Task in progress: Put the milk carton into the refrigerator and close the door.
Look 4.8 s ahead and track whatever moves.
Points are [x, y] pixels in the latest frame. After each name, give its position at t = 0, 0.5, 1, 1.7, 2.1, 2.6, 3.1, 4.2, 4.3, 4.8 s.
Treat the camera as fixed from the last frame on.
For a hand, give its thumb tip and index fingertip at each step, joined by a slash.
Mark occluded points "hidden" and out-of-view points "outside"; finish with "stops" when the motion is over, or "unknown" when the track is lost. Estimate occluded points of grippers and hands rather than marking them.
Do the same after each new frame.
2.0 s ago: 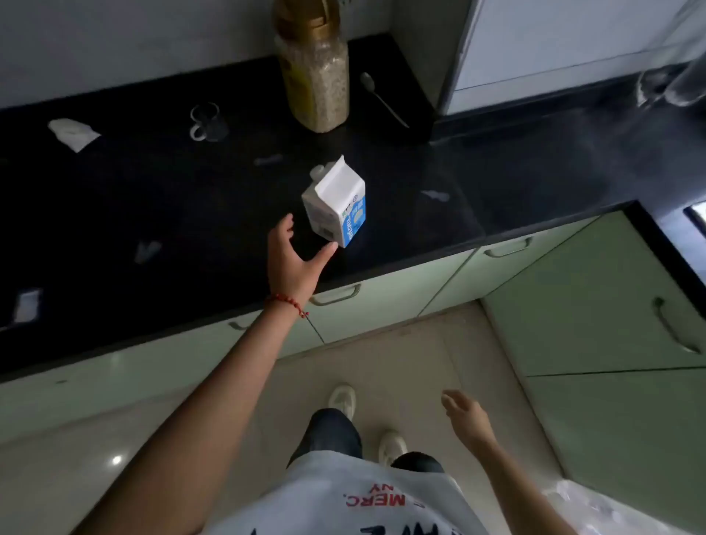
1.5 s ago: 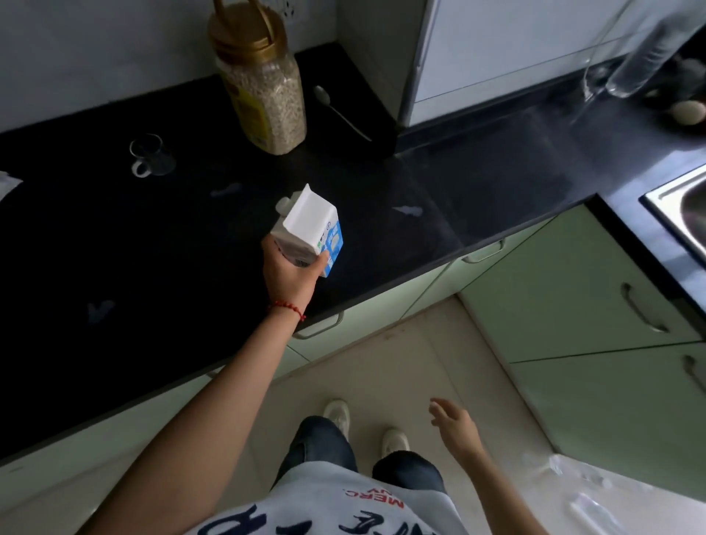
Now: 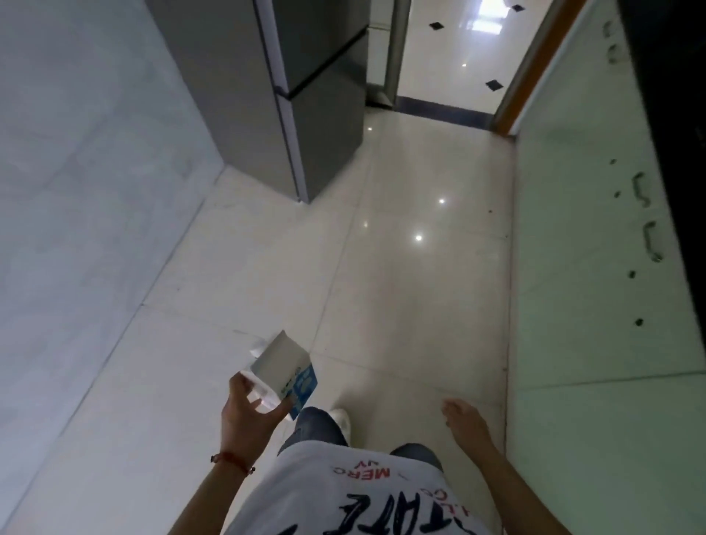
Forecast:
white and blue milk carton: [282, 374] [248, 238] [224, 141] outside outside outside outside outside outside outside
gray upper refrigerator door: [318, 38] [318, 38] [318, 38] outside outside outside outside outside outside outside
right hand: [443, 408]/[439, 408] [398, 290]/[399, 292] [332, 150]/[333, 159] outside outside outside outside outside outside outside

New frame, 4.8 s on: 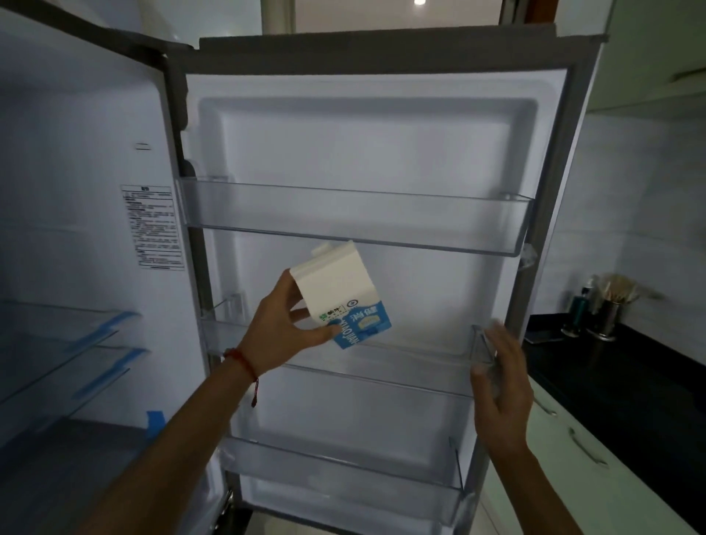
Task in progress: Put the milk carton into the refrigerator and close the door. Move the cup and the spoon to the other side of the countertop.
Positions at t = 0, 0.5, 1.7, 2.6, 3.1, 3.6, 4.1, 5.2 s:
white and blue milk carton: [341, 295] [367, 299] [334, 331] [334, 331] hidden hidden hidden hidden
gray upper refrigerator door: [377, 278] [360, 256] [376, 291] [175, 407] outside outside outside hidden
left hand: [344, 334]/[322, 273] [356, 322]/[353, 274] [293, 371]/[287, 348] outside unknown
right hand: [477, 358]/[484, 324] [466, 332]/[467, 311] [520, 372]/[559, 337] unknown

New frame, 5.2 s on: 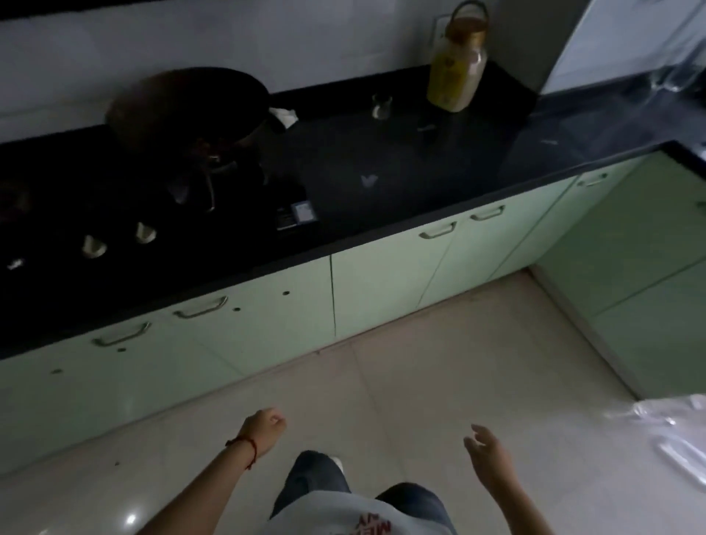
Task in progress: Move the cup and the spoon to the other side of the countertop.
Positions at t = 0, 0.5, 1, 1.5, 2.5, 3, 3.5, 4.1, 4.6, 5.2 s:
small clear cup with handle: [382, 106] [382, 106] [382, 106] [382, 106] [396, 99] [430, 106] [432, 115] [428, 115] [407, 173] [340, 470]
long metal spoon: hidden hidden [488, 94] [488, 94] [488, 94] [476, 87] [490, 117] [493, 119] [451, 141] [347, 298]
left hand: [283, 421]/[286, 428] [386, 318]/[384, 320] [441, 259]/[436, 261] [448, 131]/[447, 131] [398, 103]/[399, 110] [431, 117]/[438, 115] [432, 127]/[442, 126] [430, 127]/[437, 125] [415, 190]/[426, 187] [366, 485]/[377, 464]
right hand: [466, 442]/[472, 431] [515, 400]/[519, 396] [541, 266]/[539, 263] [531, 142]/[527, 136] [505, 110]/[500, 107] [476, 78]/[473, 81] [473, 85]/[469, 89] [493, 80]/[490, 81] [438, 107]/[436, 104] [315, 278]/[317, 275]

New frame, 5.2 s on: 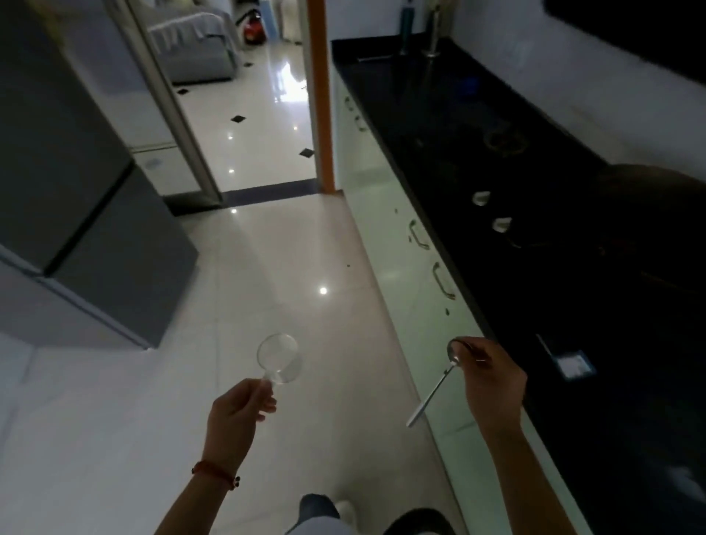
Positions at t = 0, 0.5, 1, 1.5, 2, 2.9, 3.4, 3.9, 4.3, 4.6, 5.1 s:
small clear cup with handle: [280, 359] [234, 222] [204, 168] [217, 72] [259, 32] [350, 6] [363, 8] [366, 7] [370, 8] [380, 15] [417, 28]
long metal spoon: [436, 387] [359, 239] [303, 158] [294, 101] [314, 56] [377, 18] outside outside hidden hidden hidden
left hand: [266, 383]/[277, 393] [230, 252]/[241, 255] [203, 197]/[212, 198] [216, 98]/[219, 97] [256, 55]/[260, 53] [343, 21]/[341, 23] [356, 23]/[356, 23] [358, 26]/[359, 17] [361, 27]/[363, 17] [372, 29]/[373, 27] [411, 39]/[410, 40]
right hand: [453, 347]/[452, 345] [365, 213]/[363, 204] [306, 134]/[304, 132] [302, 86]/[301, 80] [321, 45]/[320, 39] [392, 4]/[393, 1] outside outside [432, 4]/[440, 1] [425, 55]/[436, 56] [421, 66]/[433, 67]

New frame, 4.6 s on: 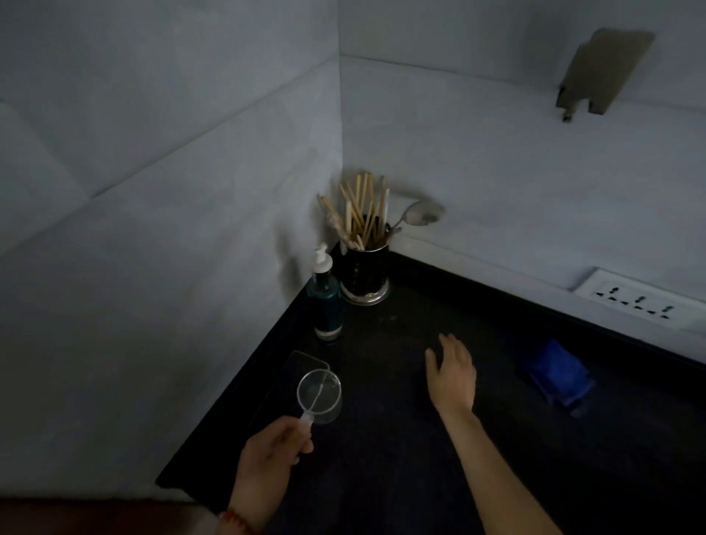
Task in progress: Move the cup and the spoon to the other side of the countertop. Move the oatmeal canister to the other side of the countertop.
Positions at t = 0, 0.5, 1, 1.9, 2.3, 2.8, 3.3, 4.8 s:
small clear cup with handle: [320, 396] [394, 326] [419, 283] [413, 287] [413, 287] hidden hidden hidden
left hand: [306, 423]/[318, 435] [383, 342]/[391, 351] [411, 296]/[417, 303] [374, 393]/[376, 386] [397, 511]/[406, 497] outside outside unknown
right hand: [430, 349]/[444, 332] [428, 367]/[441, 345] [428, 371]/[437, 362] [431, 403]/[442, 383] outside outside unknown

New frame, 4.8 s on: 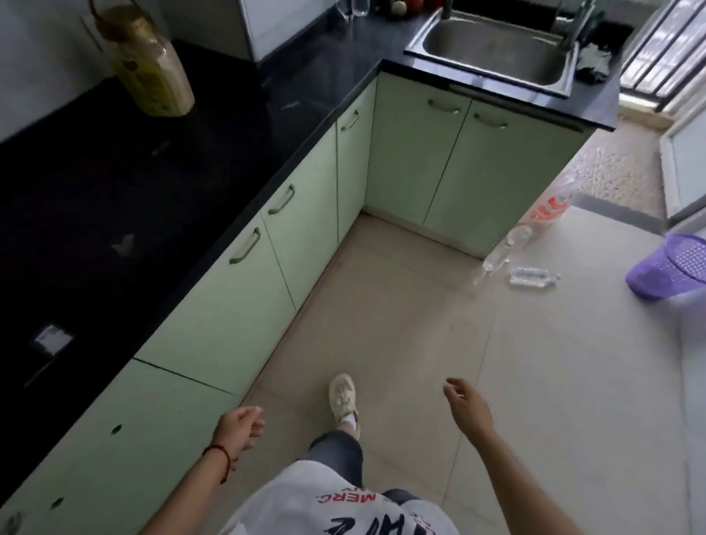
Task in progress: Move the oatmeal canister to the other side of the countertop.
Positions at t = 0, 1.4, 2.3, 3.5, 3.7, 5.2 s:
oatmeal canister with gold lid: [149, 66] [149, 66] [149, 66] [150, 70] [154, 60] [104, 449]
left hand: [259, 410]/[264, 413] [300, 259]/[307, 254] [167, 107]/[170, 112] [103, 63]/[115, 74] [108, 54]/[126, 60] [103, 494]/outside
right hand: [445, 384]/[446, 380] [355, 172]/[352, 177] [219, 71]/[215, 68] [156, 68]/[160, 43] [155, 47]/[160, 38] [56, 403]/[30, 453]

